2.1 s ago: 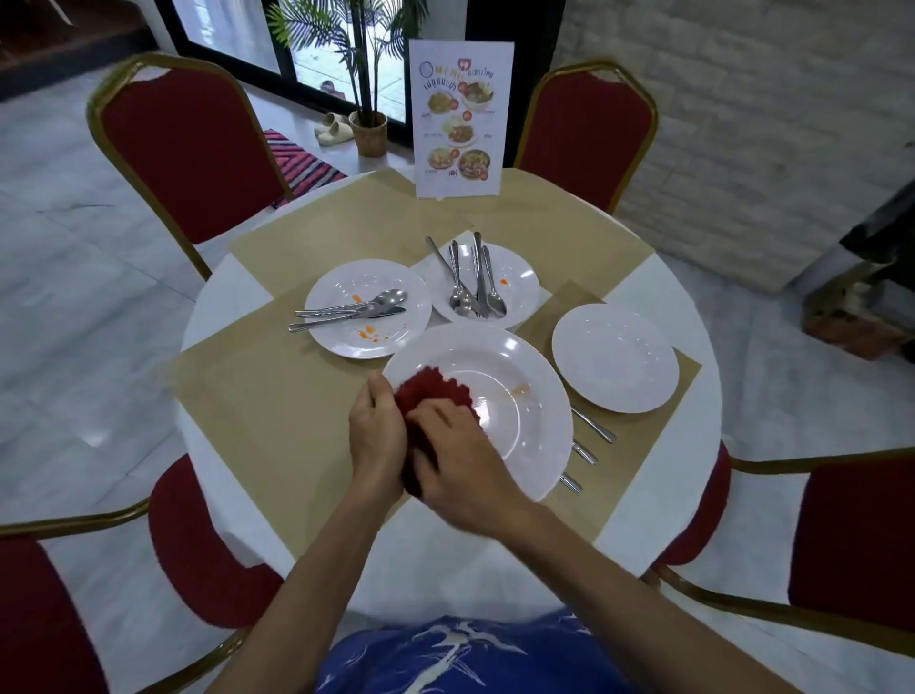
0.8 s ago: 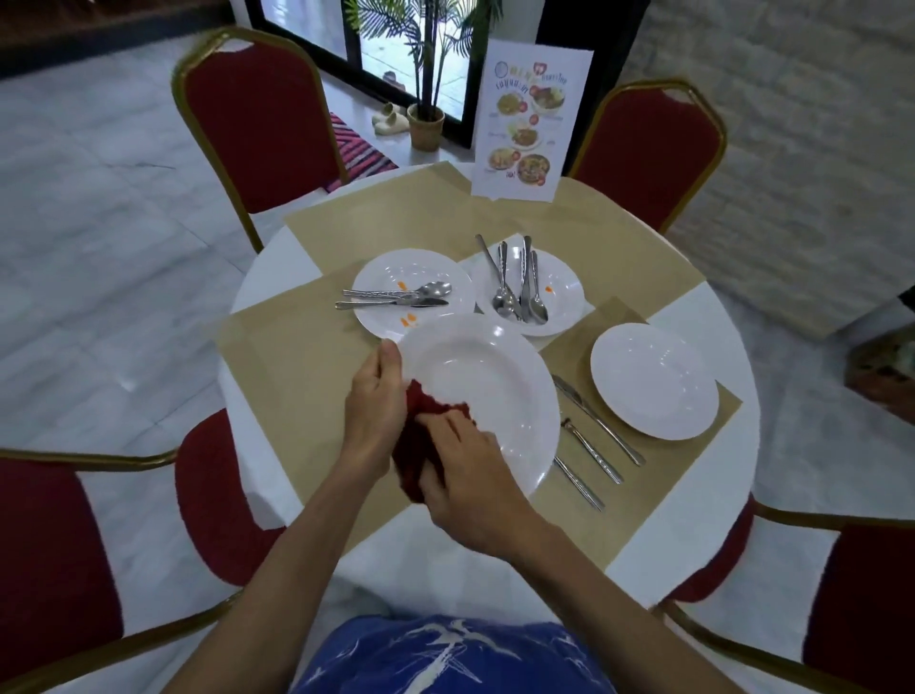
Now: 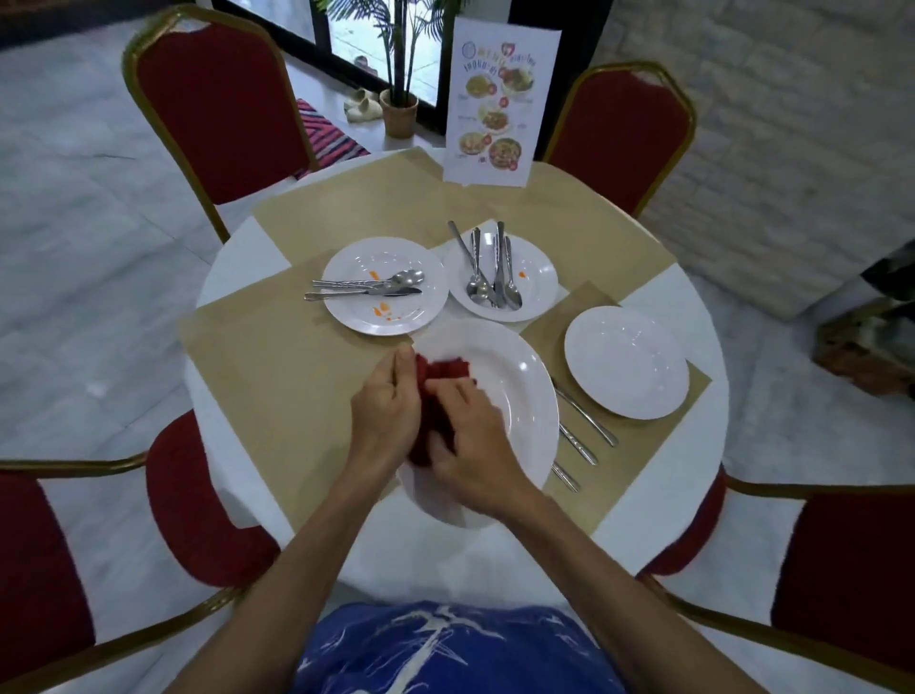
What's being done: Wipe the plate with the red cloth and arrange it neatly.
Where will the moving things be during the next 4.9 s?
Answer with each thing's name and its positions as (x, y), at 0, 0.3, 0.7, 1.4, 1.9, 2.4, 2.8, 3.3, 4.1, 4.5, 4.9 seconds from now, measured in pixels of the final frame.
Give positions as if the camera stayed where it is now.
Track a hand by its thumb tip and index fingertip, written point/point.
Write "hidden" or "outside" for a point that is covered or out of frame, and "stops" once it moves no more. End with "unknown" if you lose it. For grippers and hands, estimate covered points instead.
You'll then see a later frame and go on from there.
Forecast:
white plate: (475, 419) (463, 426) (427, 440) (458, 333) (445, 404) (453, 340) (476, 392) (519, 469) (577, 519) (469, 390) (443, 370)
red cloth: (437, 393) (505, 375) (470, 377) (521, 375) (507, 355) (461, 412) (544, 373) (551, 408) (581, 407) (521, 405) (381, 423)
left hand: (399, 347)/(416, 378) (392, 351)/(414, 379) (427, 343)/(417, 368) (379, 326)/(398, 317) (429, 311)/(429, 334) (376, 273)/(400, 280) (392, 321)/(414, 323) (467, 361)/(495, 375) (525, 396)/(540, 420) (371, 325)/(387, 314) (333, 310)/(363, 314)
right hand: (426, 438)/(418, 395) (509, 412)/(504, 380) (470, 390)/(476, 353) (512, 364)/(518, 353) (495, 357)/(504, 329) (459, 389)/(453, 384) (533, 369)/(542, 343) (537, 404)/(563, 385) (574, 420)/(580, 377) (510, 404)/(547, 368) (388, 449)/(374, 412)

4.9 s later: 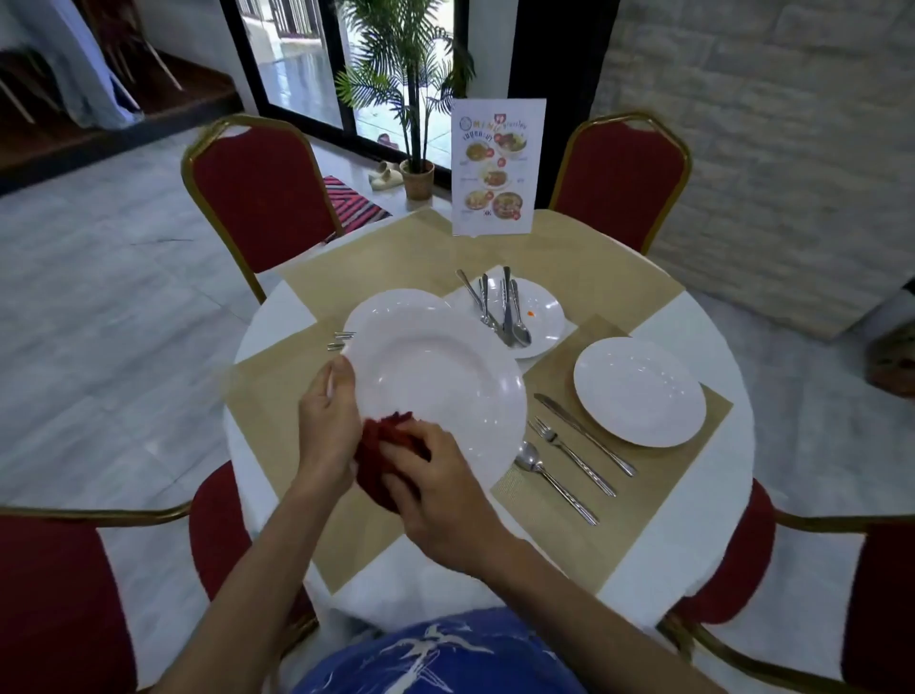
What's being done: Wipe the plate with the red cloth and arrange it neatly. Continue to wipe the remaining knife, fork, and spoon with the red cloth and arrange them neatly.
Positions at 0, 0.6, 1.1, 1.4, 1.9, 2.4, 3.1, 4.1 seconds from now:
white plate: (433, 401) (417, 458) (369, 429) (369, 451) (362, 459) stops
red cloth: (386, 455) (459, 398) (442, 452) (433, 455) (423, 461) (427, 460) (401, 403) (431, 395)
silver table knife: (372, 340) (372, 340) (372, 340) (372, 340) (372, 340) (372, 340) (372, 340) (395, 332)
left hand: (339, 354)/(366, 357) (337, 400)/(362, 400) (291, 373)/(315, 373) (305, 422)/(315, 428) (303, 435)/(304, 431) (314, 437)/(313, 434) (348, 357)/(358, 362) (371, 344)/(363, 341)
right hand: (392, 478)/(381, 445) (454, 402)/(466, 398) (444, 422)/(442, 433) (431, 427)/(437, 425) (422, 434)/(430, 435) (428, 429)/(441, 431) (413, 363)/(413, 389) (440, 353)/(415, 376)

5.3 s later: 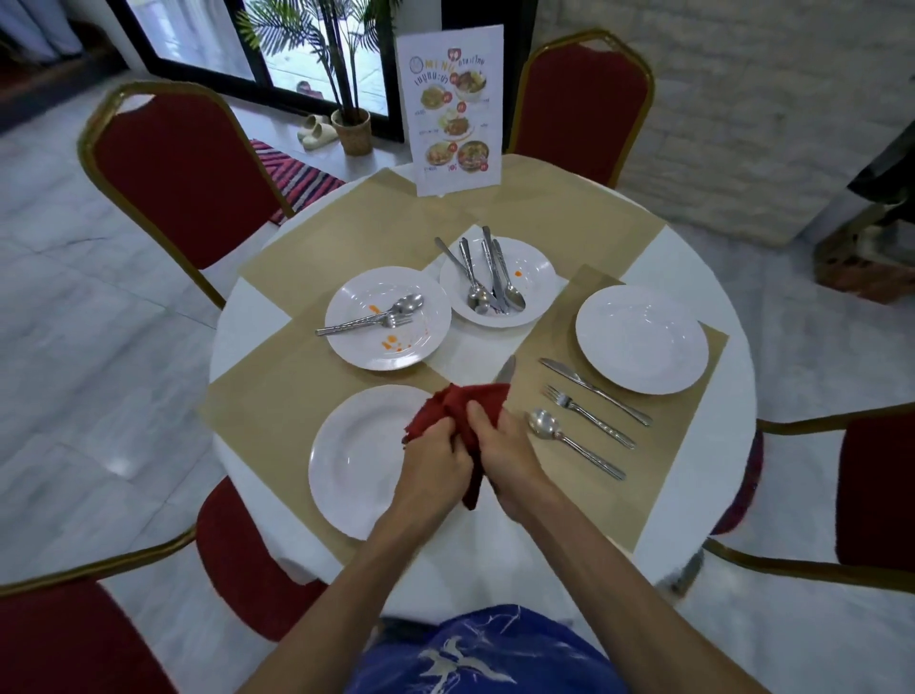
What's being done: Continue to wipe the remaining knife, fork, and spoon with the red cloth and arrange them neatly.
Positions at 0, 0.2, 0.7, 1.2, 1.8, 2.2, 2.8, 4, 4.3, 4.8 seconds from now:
red cloth: (457, 418) (533, 393) (508, 424) (526, 407) (464, 495) (383, 473) (319, 443) (384, 420) stops
silver table knife: (500, 379) (517, 442) (529, 457) (541, 460) (441, 444) (340, 425) (254, 359) (303, 393) (306, 390) (294, 406)
left hand: (457, 433)/(469, 450) (486, 462)/(490, 489) (508, 463)/(523, 497) (516, 468)/(537, 502) (398, 391)/(402, 398) (313, 387)/(320, 403) (300, 378)/(302, 381) (330, 401)/(332, 401) (327, 404)/(331, 401) (320, 388)/(326, 391)
right hand: (468, 404)/(458, 407) (558, 370)/(545, 376) (522, 390)/(509, 401) (540, 385)/(526, 398) (457, 463)/(446, 473) (375, 453)/(381, 449) (316, 410)/(307, 434) (376, 390)/(372, 413) (368, 384)/(358, 405) (378, 383)/(365, 403)

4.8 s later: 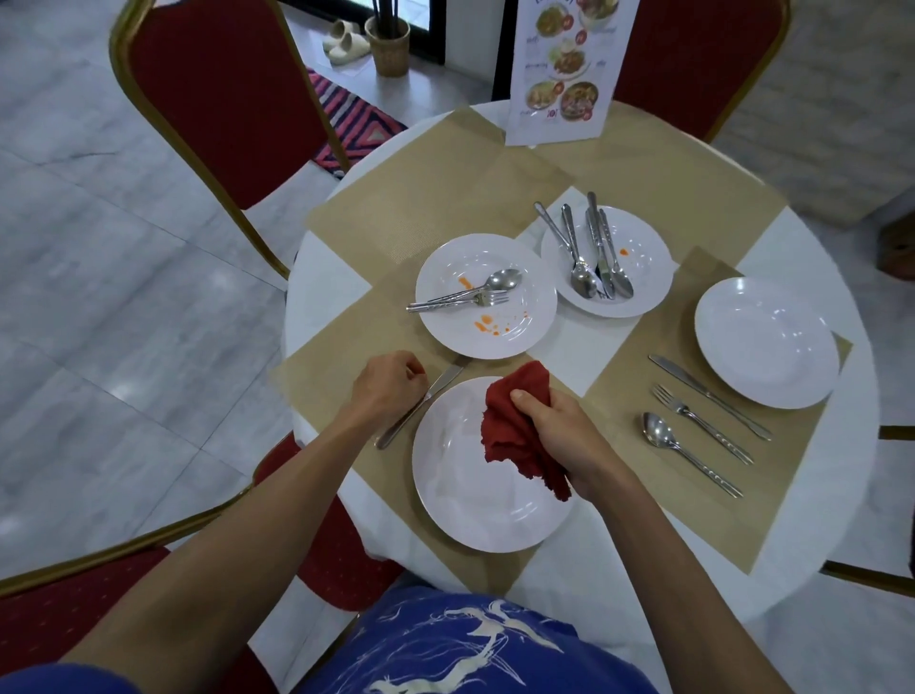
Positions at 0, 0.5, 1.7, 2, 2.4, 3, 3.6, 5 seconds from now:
red cloth: (520, 428) (529, 425) (582, 396) (552, 402) (585, 395) (521, 457) (494, 464) (493, 446)
silver fork: (459, 302) (467, 302) (555, 438) (560, 412) (551, 435) (524, 388) (499, 439) (383, 380)
left hand: (417, 375)/(422, 378) (424, 308)/(415, 299) (548, 463)/(542, 490) (549, 441)/(550, 468) (532, 458)/(532, 486) (516, 380)/(516, 374) (478, 372)/(472, 379) (375, 384)/(376, 386)
right hand: (516, 391)/(499, 413) (535, 386)/(514, 405) (594, 374)/(585, 382) (577, 388)/(554, 398) (602, 378)/(591, 387) (524, 399)/(501, 423) (491, 433)/(483, 428) (488, 408)/(484, 413)

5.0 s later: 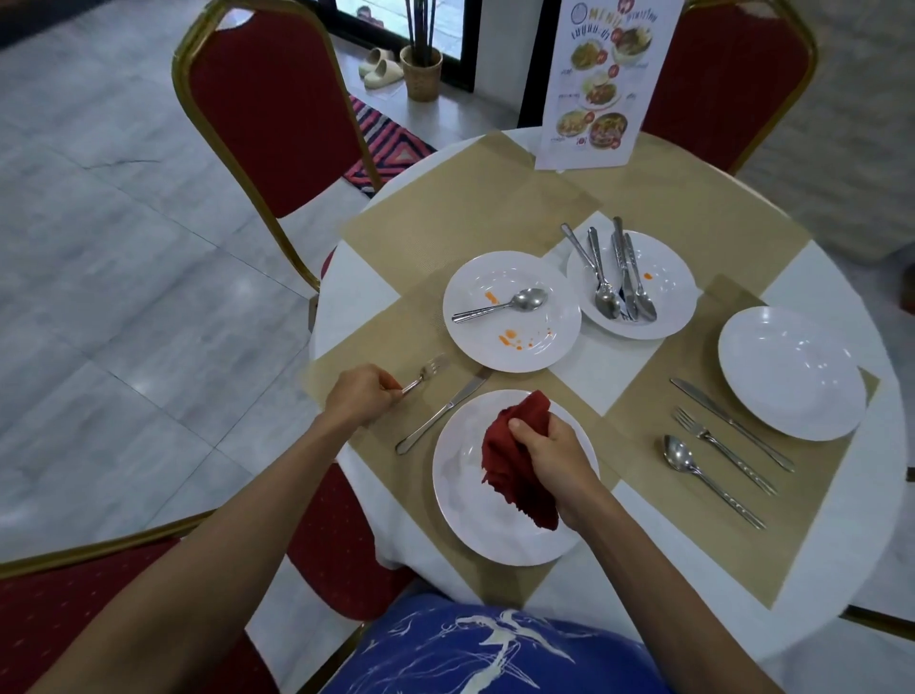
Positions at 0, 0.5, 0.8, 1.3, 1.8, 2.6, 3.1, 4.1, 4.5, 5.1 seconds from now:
red cloth: (516, 456) (521, 454) (522, 462) (532, 467) (579, 467) (608, 404) (619, 440) (611, 439) (611, 497) (601, 489)
silver fork: (409, 386) (420, 381) (421, 380) (426, 374) (427, 377) stops
silver spoon: (502, 305) (502, 305) (502, 305) (502, 305) (507, 303) (597, 393) (575, 451) (597, 499) (628, 547) (613, 538)
left hand: (400, 390)/(400, 392) (413, 384)/(409, 382) (411, 383)/(409, 382) (405, 372)/(409, 374) (481, 314)/(476, 307) (598, 430)/(604, 437) (561, 467)/(564, 480) (602, 500)/(602, 522) (588, 443)/(595, 429) (569, 459)/(568, 467)
right hand: (513, 419)/(508, 423) (519, 417)/(516, 421) (520, 422)/(517, 424) (533, 424)/(530, 427) (588, 430)/(577, 433) (643, 385)/(602, 394) (617, 423)/(625, 413) (621, 415)/(599, 416) (632, 420)/(575, 476) (611, 446)/(573, 476)

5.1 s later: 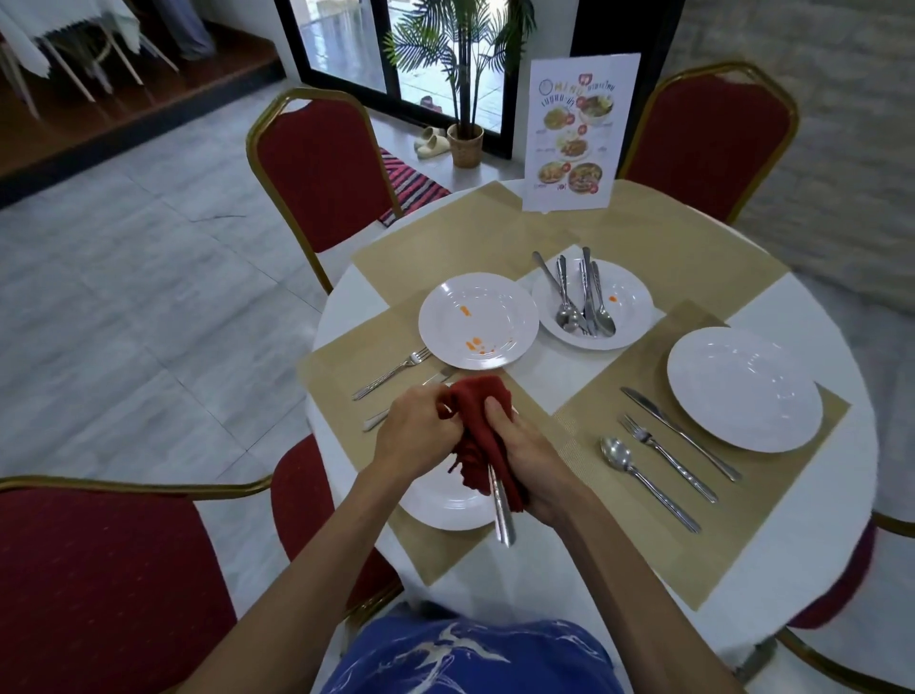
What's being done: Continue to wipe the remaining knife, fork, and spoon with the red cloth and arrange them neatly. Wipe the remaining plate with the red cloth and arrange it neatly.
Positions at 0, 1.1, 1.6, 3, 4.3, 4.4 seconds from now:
red cloth: (480, 432) (451, 447) (416, 412) (436, 357) (545, 337) (531, 314)
silver spoon: (495, 481) (406, 380) (350, 338) (355, 305) (343, 298) (343, 298)
white plate with orange stains: (479, 321) (479, 321) (479, 321) (479, 321) (458, 333) (486, 369)
left hand: (462, 410)/(462, 417) (399, 360)/(400, 382) (395, 370)/(399, 374) (374, 342)/(374, 341) (386, 308)/(404, 310) (411, 329)/(427, 326)
right hand: (488, 395)/(461, 421) (446, 424)/(434, 428) (409, 387)/(398, 394) (442, 338)/(419, 334) (545, 327)/(536, 334) (523, 331)/(532, 317)

